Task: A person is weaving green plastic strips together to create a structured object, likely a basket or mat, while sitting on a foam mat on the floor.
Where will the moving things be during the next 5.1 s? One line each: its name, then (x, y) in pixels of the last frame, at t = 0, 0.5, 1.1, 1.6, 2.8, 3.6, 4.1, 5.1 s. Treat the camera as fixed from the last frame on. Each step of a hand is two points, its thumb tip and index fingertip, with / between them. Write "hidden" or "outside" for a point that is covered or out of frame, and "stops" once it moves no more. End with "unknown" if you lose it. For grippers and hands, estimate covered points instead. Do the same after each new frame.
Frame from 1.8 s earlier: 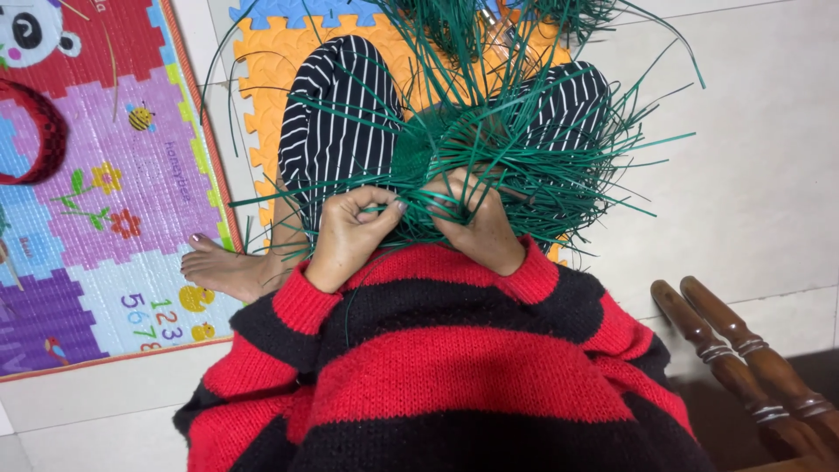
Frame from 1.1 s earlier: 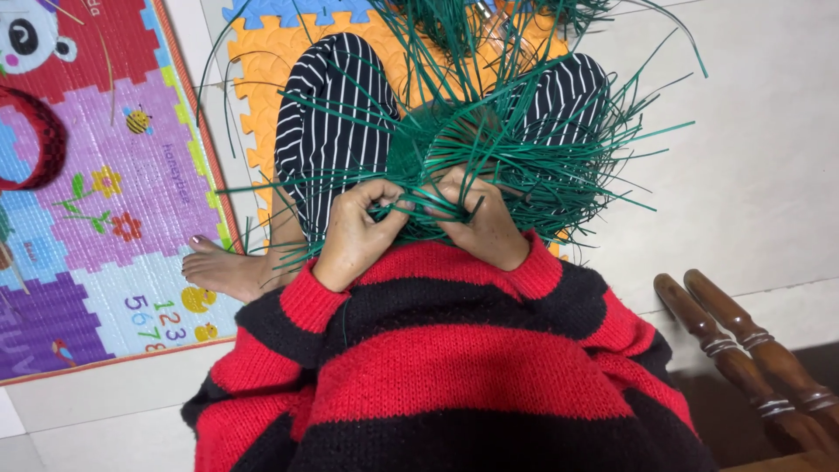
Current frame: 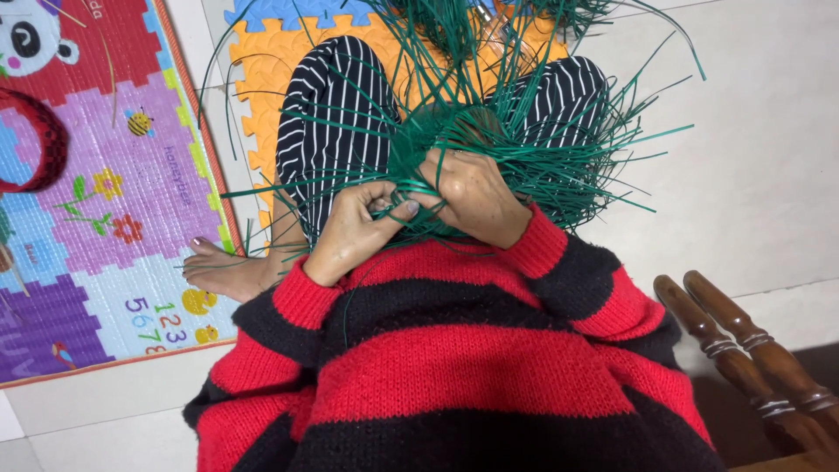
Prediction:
left hand: (413, 207)/(407, 208) (407, 209)/(404, 211) (412, 209)/(407, 206) (408, 207)/(407, 204) (413, 185)/(406, 202) (430, 207)/(414, 206) (425, 204)/(416, 201) (422, 201)/(409, 203)
right hand: (411, 191)/(429, 185) (415, 200)/(423, 195) (417, 185)/(420, 177) (427, 220)/(451, 233) (415, 266)/(429, 255) (445, 199)/(455, 198) (441, 203)/(451, 199) (565, 164)/(528, 167)

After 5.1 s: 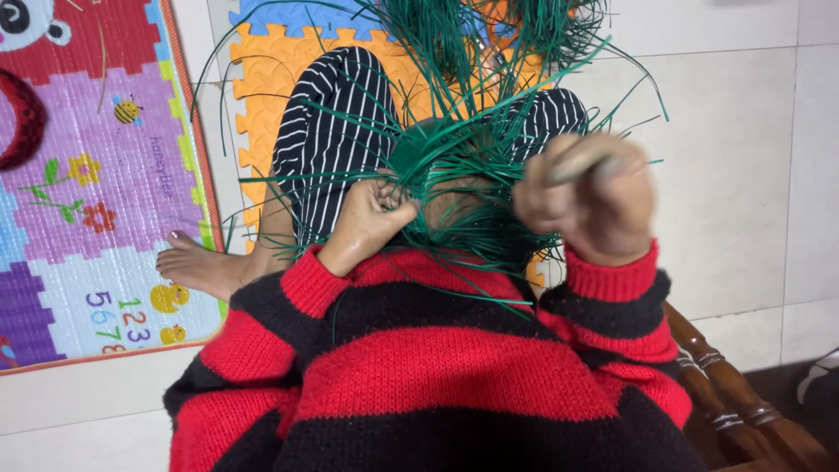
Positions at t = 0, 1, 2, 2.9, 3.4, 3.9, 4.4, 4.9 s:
left hand: (419, 204)/(406, 205) (415, 209)/(408, 205) (421, 232)/(414, 190) (398, 216)/(398, 221) (400, 219)/(398, 219) (401, 216)/(395, 227) (406, 217)/(412, 218) (397, 219)/(401, 222)
right hand: (575, 171)/(542, 172) (440, 207)/(430, 197) (438, 233)/(412, 216) (438, 238)/(411, 221) (436, 237)/(415, 222) (436, 238)/(416, 223) (438, 241)/(418, 226) (443, 244)/(421, 229)

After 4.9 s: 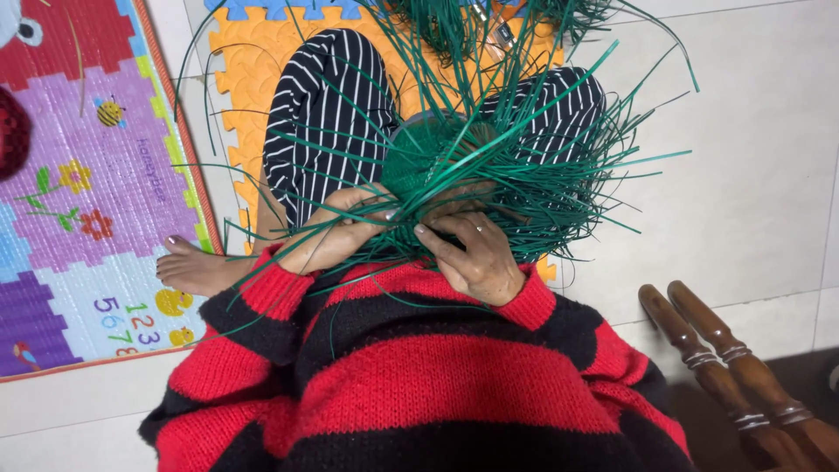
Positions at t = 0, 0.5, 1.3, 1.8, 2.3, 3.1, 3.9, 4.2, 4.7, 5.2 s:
left hand: (390, 218)/(395, 222) (377, 213)/(387, 193) (407, 222)/(405, 209) (416, 218)/(410, 212) (418, 218)/(407, 215) (415, 211)/(400, 217) (411, 203)/(400, 214) (407, 198)/(393, 212) (408, 209)/(396, 217) (381, 215)/(378, 218)
right hand: (438, 245)/(415, 231) (434, 240)/(414, 227) (436, 222)/(416, 201) (425, 212)/(412, 200) (425, 210)/(426, 200) (415, 200)/(412, 199) (403, 295)/(415, 298) (326, 342)/(331, 331) (424, 243)/(407, 231) (429, 219)/(416, 205)

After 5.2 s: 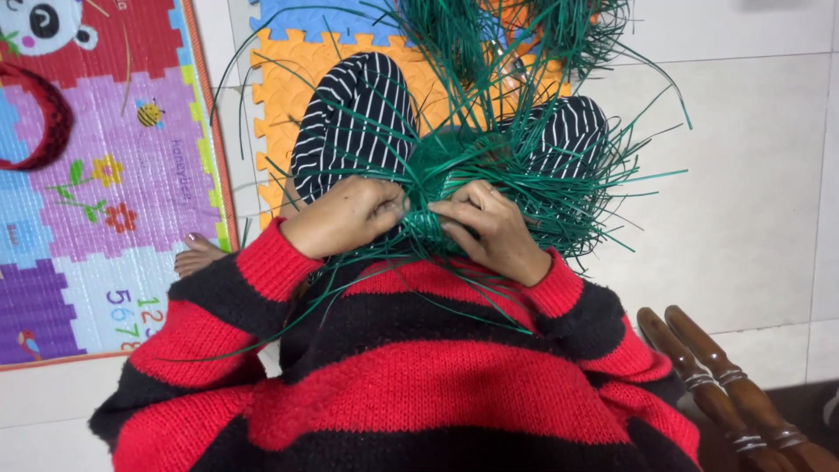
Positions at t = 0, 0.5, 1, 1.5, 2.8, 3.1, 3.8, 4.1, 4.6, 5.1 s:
left hand: (396, 217)/(392, 221) (396, 200)/(407, 201) (351, 214)/(360, 218) (324, 235)/(336, 219) (398, 206)/(391, 221) (423, 206)/(422, 212) (456, 233)/(452, 238) (456, 235)/(451, 240) (450, 227)/(437, 235) (444, 213)/(442, 221)
right hand: (443, 224)/(431, 209) (437, 230)/(430, 204) (433, 231)/(428, 202) (429, 237)/(424, 200) (475, 265)/(459, 214) (455, 216)/(446, 188) (475, 236)/(469, 226) (471, 228)/(467, 220) (467, 212)/(470, 207) (461, 227)/(460, 214)

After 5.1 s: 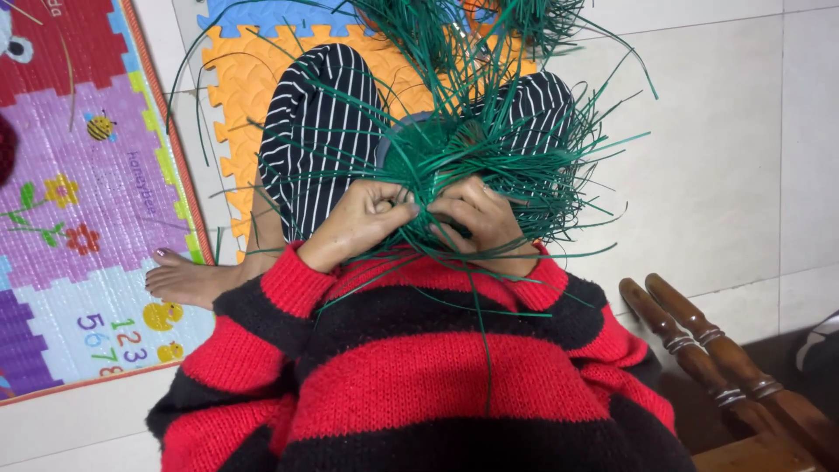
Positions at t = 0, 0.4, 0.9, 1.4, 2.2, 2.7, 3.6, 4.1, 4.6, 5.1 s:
left hand: (414, 208)/(413, 216) (410, 211)/(408, 217) (413, 214)/(402, 215) (408, 212)/(410, 213) (408, 211)/(403, 220) (413, 215)/(409, 212) (403, 208)/(405, 212) (407, 208)/(403, 207) (400, 201)/(403, 195) (399, 202)/(394, 198)
right hand: (429, 220)/(427, 207) (424, 203)/(426, 205) (410, 203)/(418, 189) (435, 210)/(433, 179) (420, 209)/(433, 207) (426, 198)/(418, 199) (418, 203)/(443, 211) (413, 179)/(414, 181) (420, 188)/(423, 176) (415, 175)/(420, 178)

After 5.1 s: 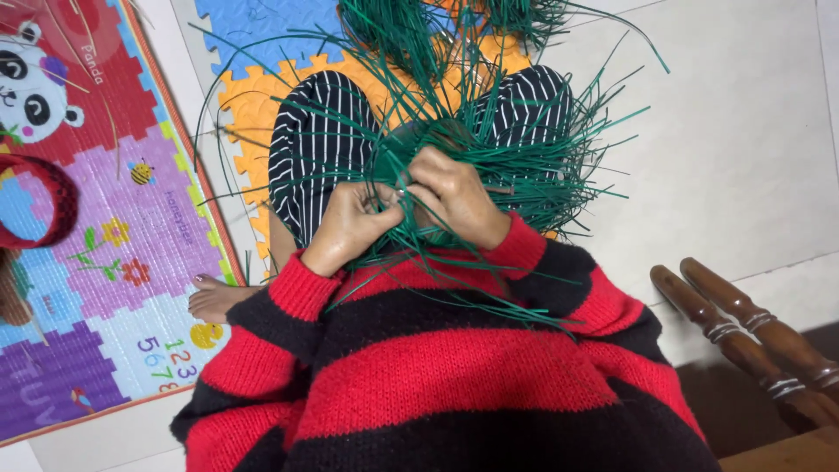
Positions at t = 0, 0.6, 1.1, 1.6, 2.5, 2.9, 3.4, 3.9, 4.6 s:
left hand: (400, 211)/(397, 207) (405, 214)/(404, 217) (409, 214)/(399, 217) (408, 193)/(403, 209) (386, 237)/(395, 228) (394, 235)/(398, 223) (395, 236)/(400, 224) (395, 230)/(395, 229) (385, 231)/(385, 233)
right hand: (407, 184)/(413, 187) (411, 258)/(423, 226) (767, 191)/(770, 196) (404, 253)/(417, 242) (419, 230)/(431, 219) (404, 228)/(396, 219) (407, 237)/(397, 186) (400, 220)/(411, 225) (399, 219)/(395, 211)

